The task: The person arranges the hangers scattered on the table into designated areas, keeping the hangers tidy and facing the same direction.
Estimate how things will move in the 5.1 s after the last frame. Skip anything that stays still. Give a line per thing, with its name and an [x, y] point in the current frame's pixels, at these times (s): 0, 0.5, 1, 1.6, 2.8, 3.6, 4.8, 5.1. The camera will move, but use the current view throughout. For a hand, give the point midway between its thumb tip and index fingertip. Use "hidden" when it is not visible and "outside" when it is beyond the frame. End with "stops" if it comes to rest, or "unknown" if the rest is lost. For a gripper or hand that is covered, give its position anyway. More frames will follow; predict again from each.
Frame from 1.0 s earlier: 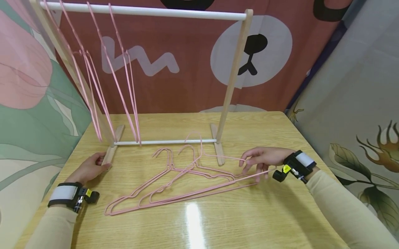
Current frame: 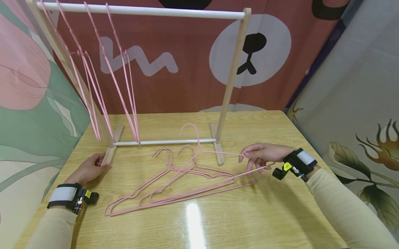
pink clothes hanger: [206, 167] [206, 153] [206, 129] [206, 117] [182, 82] [171, 68] [159, 79] [158, 79]
right hand: [245, 159] [247, 152] [247, 143] [241, 143] [207, 123] [191, 105] [173, 106] [172, 109]

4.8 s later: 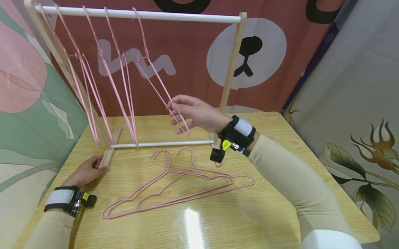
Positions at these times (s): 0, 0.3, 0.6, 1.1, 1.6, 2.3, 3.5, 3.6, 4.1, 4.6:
pink clothes hanger: [157, 81] [156, 81] [156, 82] [156, 81] [149, 81] [145, 81] stops
right hand: [171, 108] [170, 110] [169, 111] [168, 111] [169, 112] [170, 112] [187, 114] [190, 117] [206, 134] [219, 153]

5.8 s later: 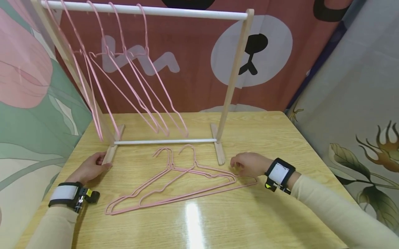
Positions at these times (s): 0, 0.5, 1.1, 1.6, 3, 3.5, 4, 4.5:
pink clothes hanger: [197, 180] [197, 180] [197, 181] [197, 181] [199, 175] [199, 173] [198, 170] [200, 158]
right hand: [237, 172] [237, 176] [237, 177] [236, 177] [234, 170] [235, 169] [235, 166] [237, 156]

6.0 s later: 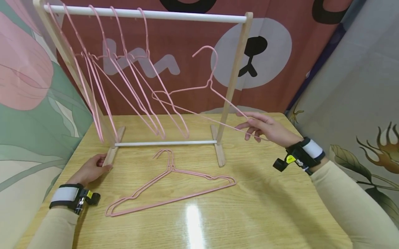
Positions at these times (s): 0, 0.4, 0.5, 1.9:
pink clothes hanger: [207, 103] [207, 87] [206, 84] [187, 67]
right hand: [244, 117] [244, 105] [243, 102] [218, 83]

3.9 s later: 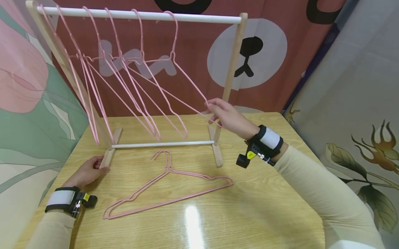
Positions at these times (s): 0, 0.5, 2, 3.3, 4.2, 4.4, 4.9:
right hand: [208, 106] [213, 103] [214, 174] [214, 181] [211, 181] [210, 179] [210, 172]

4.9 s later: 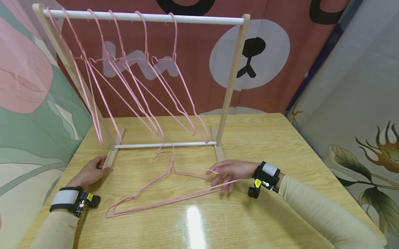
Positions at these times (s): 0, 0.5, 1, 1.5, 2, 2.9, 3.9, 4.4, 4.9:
pink clothes hanger: [175, 183] [175, 179] [176, 176] [181, 162] [190, 136] [206, 99] [208, 70] [203, 74] [201, 78]
right hand: [213, 173] [214, 172] [217, 168] [221, 157] [227, 139] [242, 117] [244, 96] [239, 97] [237, 101]

